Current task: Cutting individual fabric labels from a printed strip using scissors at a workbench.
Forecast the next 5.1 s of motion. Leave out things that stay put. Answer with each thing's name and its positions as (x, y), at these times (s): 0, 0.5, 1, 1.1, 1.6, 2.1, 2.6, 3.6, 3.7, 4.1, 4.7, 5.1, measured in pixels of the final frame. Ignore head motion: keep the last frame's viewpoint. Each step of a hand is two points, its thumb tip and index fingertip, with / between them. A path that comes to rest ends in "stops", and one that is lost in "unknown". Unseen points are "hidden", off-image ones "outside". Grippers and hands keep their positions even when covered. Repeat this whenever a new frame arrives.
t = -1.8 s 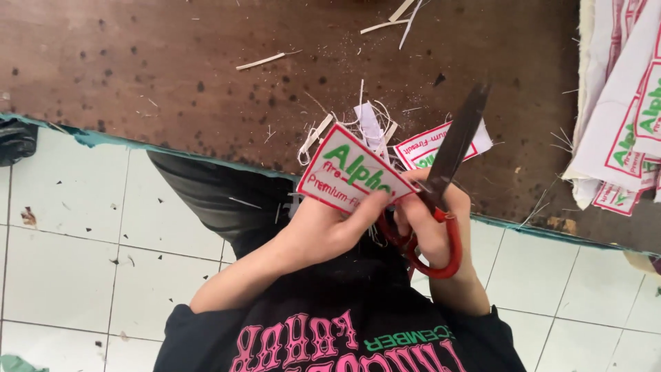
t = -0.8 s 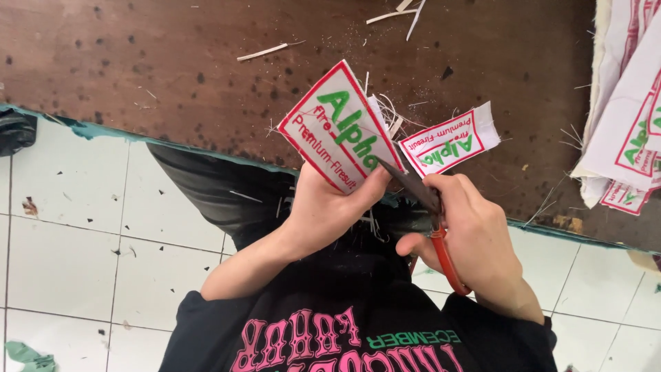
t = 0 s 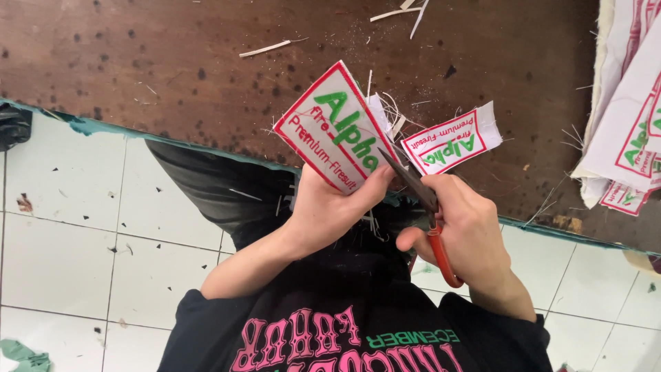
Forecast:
red-handled scissors: (430, 205) (423, 200) (424, 200) (423, 201) (420, 200) (421, 202) (418, 203) (415, 203) (416, 203) (410, 199) stops
trimmed Alpha fabric label: (335, 129) (335, 133) (340, 139) (341, 142) (352, 149) (354, 152) (358, 166) (358, 174) (358, 172) (362, 181) stops
left hand: (389, 169)/(391, 157) (389, 177)/(387, 150) (382, 165)/(379, 143) (382, 166)/(379, 143) (389, 174)/(385, 146) (384, 177)/(381, 150) (383, 165)/(385, 155) (383, 171)/(385, 161) (372, 167)/(376, 151) (377, 171)/(381, 162) (381, 170)/(383, 168) (378, 170)/(379, 169)
right hand: (394, 245)/(421, 189) (390, 247)/(410, 186) (384, 248)/(413, 185) (385, 250)/(410, 186) (384, 256)/(409, 186) (386, 246)/(408, 189) (379, 259)/(407, 183) (375, 246)/(400, 187) (375, 245)/(402, 187) (368, 250)/(402, 172) (382, 271)/(398, 181) (375, 265)/(399, 186)

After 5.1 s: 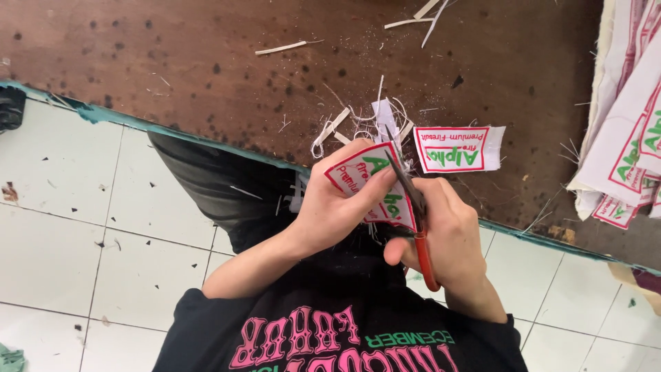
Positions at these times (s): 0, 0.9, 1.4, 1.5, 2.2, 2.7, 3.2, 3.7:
red-handled scissors: (417, 207) (417, 204) (439, 203) (446, 203) (531, 186) (564, 189) (562, 195) (520, 213)
trimmed Alpha fabric label: (374, 185) (378, 193) (371, 169) (383, 166) (482, 161) (511, 165) (495, 183) outside
left hand: (391, 171)/(392, 170) (397, 183)/(396, 181) (378, 152)/(386, 152) (377, 144)/(395, 148) (459, 149)/(439, 134) (472, 147)/(468, 148) (440, 176)/(449, 166) outside
right hand: (382, 264)/(406, 189) (387, 267)/(401, 195) (413, 247)/(402, 203) (406, 223)/(403, 198) (495, 190)/(491, 205) (532, 188)/(520, 199) (536, 189)/(519, 185) (513, 212)/(479, 215)

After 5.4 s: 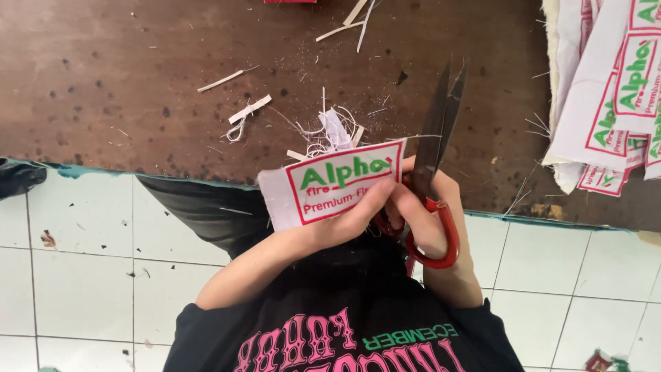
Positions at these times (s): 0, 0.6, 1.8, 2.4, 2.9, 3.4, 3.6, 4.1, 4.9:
red-handled scissors: (420, 184) (394, 212) (387, 205) (385, 200) (386, 203) (382, 203) (381, 202) (376, 203) (367, 216)
Alpha fabric label with white margin: (333, 184) (314, 178) (318, 187) (315, 180) (321, 186) (321, 192) (316, 191) (313, 184) (314, 195)
left hand: (392, 186)/(387, 185) (370, 160)/(368, 159) (321, 165)/(320, 164) (324, 165)/(322, 163) (322, 165)/(321, 162) (368, 165)/(365, 160) (374, 173)/(371, 168) (372, 175)/(369, 167) (387, 189)/(378, 187)
right hand: (387, 184)/(375, 177) (409, 259)/(366, 211) (405, 264)/(365, 230) (396, 251)/(369, 228) (395, 254)/(370, 226) (384, 266)/(360, 225) (389, 253)/(356, 214) (391, 254)/(357, 226) (350, 238)/(335, 219)

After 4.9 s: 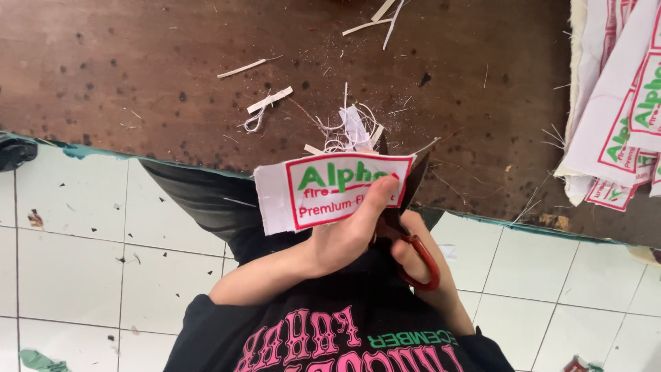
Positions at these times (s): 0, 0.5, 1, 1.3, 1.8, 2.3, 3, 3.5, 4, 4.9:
red-handled scissors: (393, 217) (389, 212) (395, 206) (395, 206) (397, 209) (390, 210) (395, 208) (395, 211) (432, 224) (440, 206)
Alpha fabric label with white margin: (330, 191) (323, 188) (330, 192) (327, 193) (329, 192) (319, 186) (323, 185) (323, 188) (304, 179) (325, 195)
left hand: (407, 191)/(396, 188) (384, 169)/(379, 161) (391, 175)/(386, 165) (391, 177)/(387, 169) (389, 188)/(385, 181) (388, 185)/(384, 205) (388, 179)/(387, 225) (390, 182)/(389, 175) (357, 159)/(375, 153) (378, 193)/(380, 206)
right hand: (378, 238)/(356, 217) (397, 249)/(369, 217) (403, 258)/(371, 232) (400, 257)/(373, 238) (404, 254)/(378, 246) (379, 248)/(371, 240) (403, 268)/(371, 230) (421, 274)/(378, 244) (426, 271)/(410, 224) (412, 257)/(474, 202)

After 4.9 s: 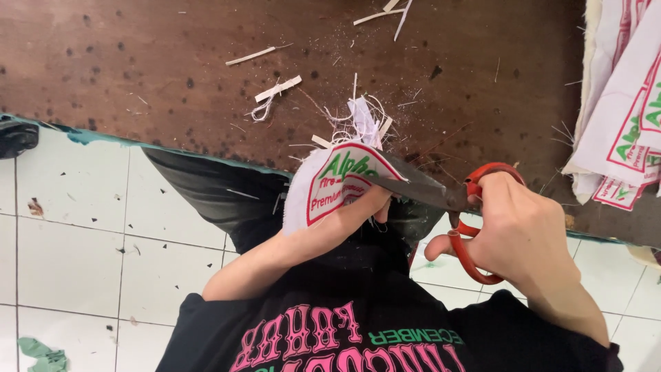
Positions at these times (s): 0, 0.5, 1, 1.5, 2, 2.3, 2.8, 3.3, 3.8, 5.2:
red-handled scissors: (448, 199) (448, 203) (444, 206) (441, 205) (438, 198) (434, 194) (430, 192) (428, 188) (422, 188) (418, 185)
Alpha fabric label with white margin: (336, 184) (335, 186) (338, 191) (336, 190) (322, 166) (323, 163) (326, 162) (323, 156) (322, 160) (338, 160)
left hand: (389, 183)/(391, 196) (390, 183)/(391, 197) (385, 187)/(386, 197) (389, 192)/(391, 197) (375, 169)/(389, 165) (376, 171)/(386, 166) (379, 171)/(387, 166) (368, 164)/(374, 157) (366, 165)/(369, 154) (372, 164)/(373, 149)
right hand: (418, 250)/(483, 196) (419, 260)/(478, 208) (418, 263)/(474, 213) (411, 260)/(470, 210) (408, 246)/(469, 214) (402, 244)/(461, 205) (400, 237)/(457, 201) (398, 234)/(460, 204) (390, 233)/(454, 204) (390, 243)/(436, 195)

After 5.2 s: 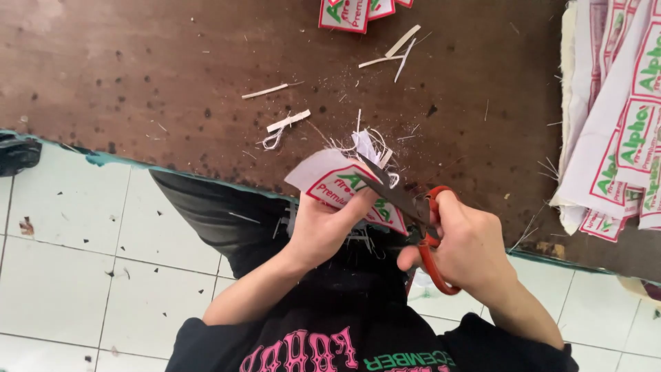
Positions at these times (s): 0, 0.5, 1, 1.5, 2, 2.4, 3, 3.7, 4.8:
red-handled scissors: (416, 213) (417, 215) (417, 211) (417, 208) (415, 206) (409, 206) (407, 207) (405, 208) (440, 234)
Alpha fabric label with white margin: (344, 188) (347, 190) (349, 189) (356, 192) (358, 194) (359, 198) (356, 199) (357, 204) (341, 226)
left hand: (375, 192)/(376, 179) (380, 194)/(380, 182) (377, 199)/(379, 181) (374, 182)/(375, 172) (377, 185)/(379, 177) (378, 188)/(379, 181) (372, 183)/(375, 179) (380, 190)/(379, 184) (364, 211)/(366, 232)
right hand: (390, 268)/(434, 223) (391, 272)/(435, 221) (388, 270)/(433, 223) (390, 261)/(434, 221) (386, 255)/(431, 223) (392, 264)/(426, 224) (384, 266)/(419, 215) (391, 264)/(418, 221) (440, 269)/(451, 249)

